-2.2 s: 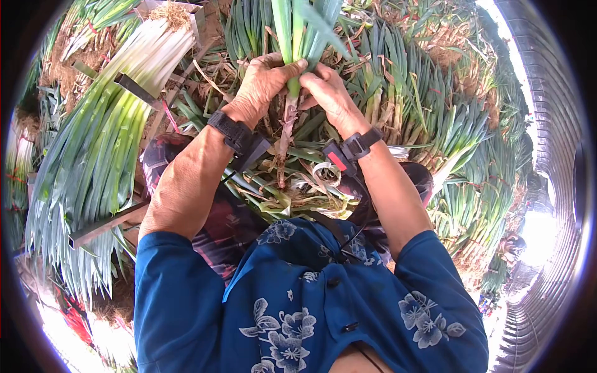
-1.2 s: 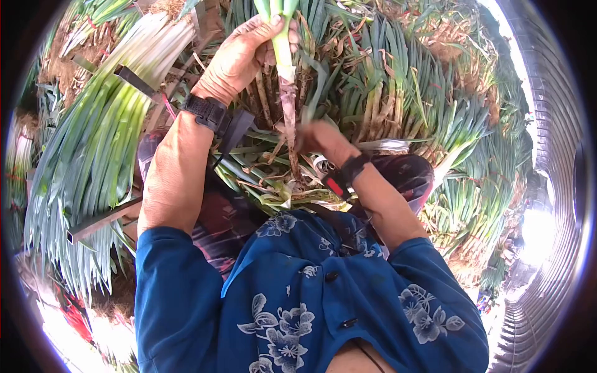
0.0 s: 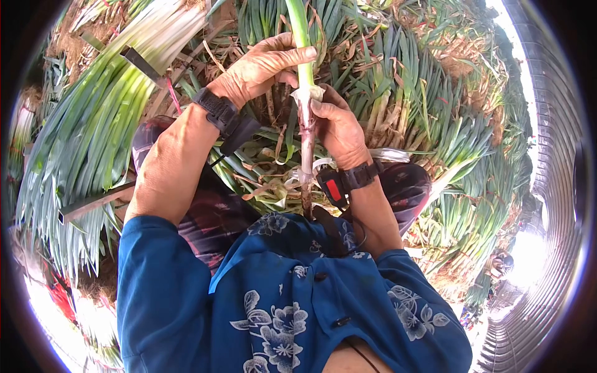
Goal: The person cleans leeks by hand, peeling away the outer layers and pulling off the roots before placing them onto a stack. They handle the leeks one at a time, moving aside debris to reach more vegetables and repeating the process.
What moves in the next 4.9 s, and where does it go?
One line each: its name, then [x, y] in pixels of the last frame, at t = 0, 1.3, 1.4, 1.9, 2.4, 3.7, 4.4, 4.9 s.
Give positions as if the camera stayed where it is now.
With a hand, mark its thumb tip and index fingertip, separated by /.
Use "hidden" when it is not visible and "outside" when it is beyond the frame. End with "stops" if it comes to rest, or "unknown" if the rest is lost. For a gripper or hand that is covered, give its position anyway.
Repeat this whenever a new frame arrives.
leek: [304, 63] [174, 36] [174, 41] [220, 33] [223, 48] [223, 31] [216, 37] [202, 39]
left hand: [312, 51]/[314, 51] [126, 5]/[125, 17] [122, 5]/[122, 14] outside outside outside [196, 3]/[198, 4] outside
right hand: [314, 101]/[310, 91] [423, 156]/[423, 148] [431, 163]/[434, 156] [278, 123]/[283, 98] [285, 131]/[291, 128] [256, 83]/[266, 70] [247, 89]/[252, 83] [257, 137]/[252, 129]

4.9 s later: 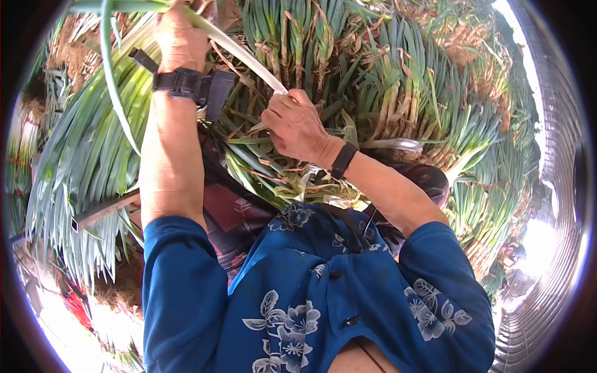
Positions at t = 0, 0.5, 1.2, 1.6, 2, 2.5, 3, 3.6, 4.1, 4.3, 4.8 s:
leek: [216, 35] [177, 46] [373, 43] [498, 279] [426, 369] hidden hidden hidden hidden hidden hidden
leek: hidden hidden hidden hidden hidden hidden [310, 25] [298, 20] [445, 11] [434, 32] [437, 92]
left hand: outside [111, 17]/[110, 17] [288, 11]/[294, 9] [276, 66]/[275, 72] [286, 81]/[279, 82] [270, 53]/[272, 54] [249, 5]/[259, 5] [249, 5]/[257, 5] [318, 32]/[317, 38] [330, 31]/[330, 35] [333, 48]/[333, 45]
right hand: [277, 132]/[272, 124] [330, 181]/[327, 174] [391, 103]/[372, 86] [487, 283]/[489, 280] [432, 363]/[429, 365] [469, 157]/[464, 147] [291, 92]/[288, 94] [298, 86]/[294, 89] [371, 143]/[344, 144] [366, 150]/[341, 149] [365, 122]/[345, 124]

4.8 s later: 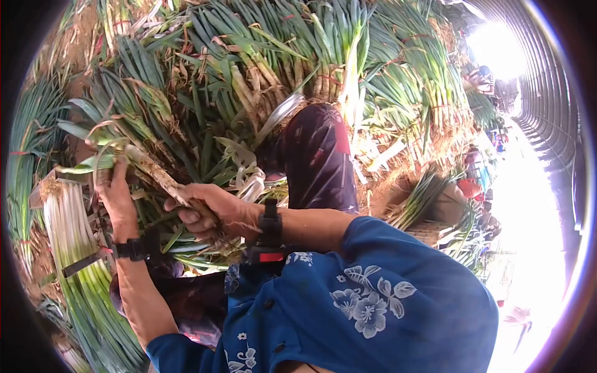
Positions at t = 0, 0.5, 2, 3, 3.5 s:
leek: [138, 157] [170, 127] [88, 245] [69, 255] [68, 230]
left hand: [121, 157]/[122, 150] [99, 266]/[105, 251] [95, 178]/[93, 170] [44, 217]/[44, 210] [46, 219]/[46, 213]
right hand: [181, 189]/[171, 208] [201, 152]/[200, 161] [120, 182]/[121, 184] [158, 211]/[154, 203] [150, 201]/[146, 189]

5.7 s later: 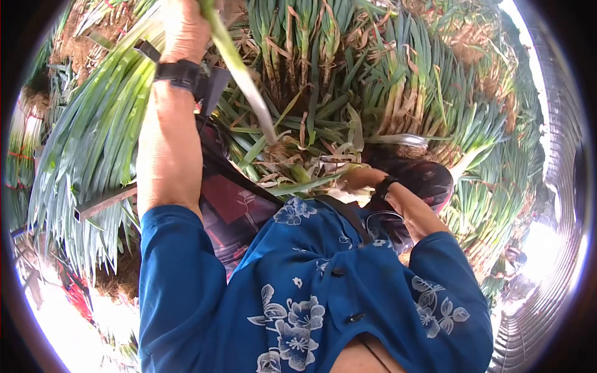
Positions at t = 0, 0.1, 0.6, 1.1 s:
leek: [222, 39] [250, 28] [301, 43] [296, 58]
left hand: outside outside [303, 7]/[303, 6] [312, 20]/[306, 15]
right hand: [346, 185]/[342, 180] [335, 150]/[332, 144] [308, 39]/[302, 31] [307, 52]/[305, 41]

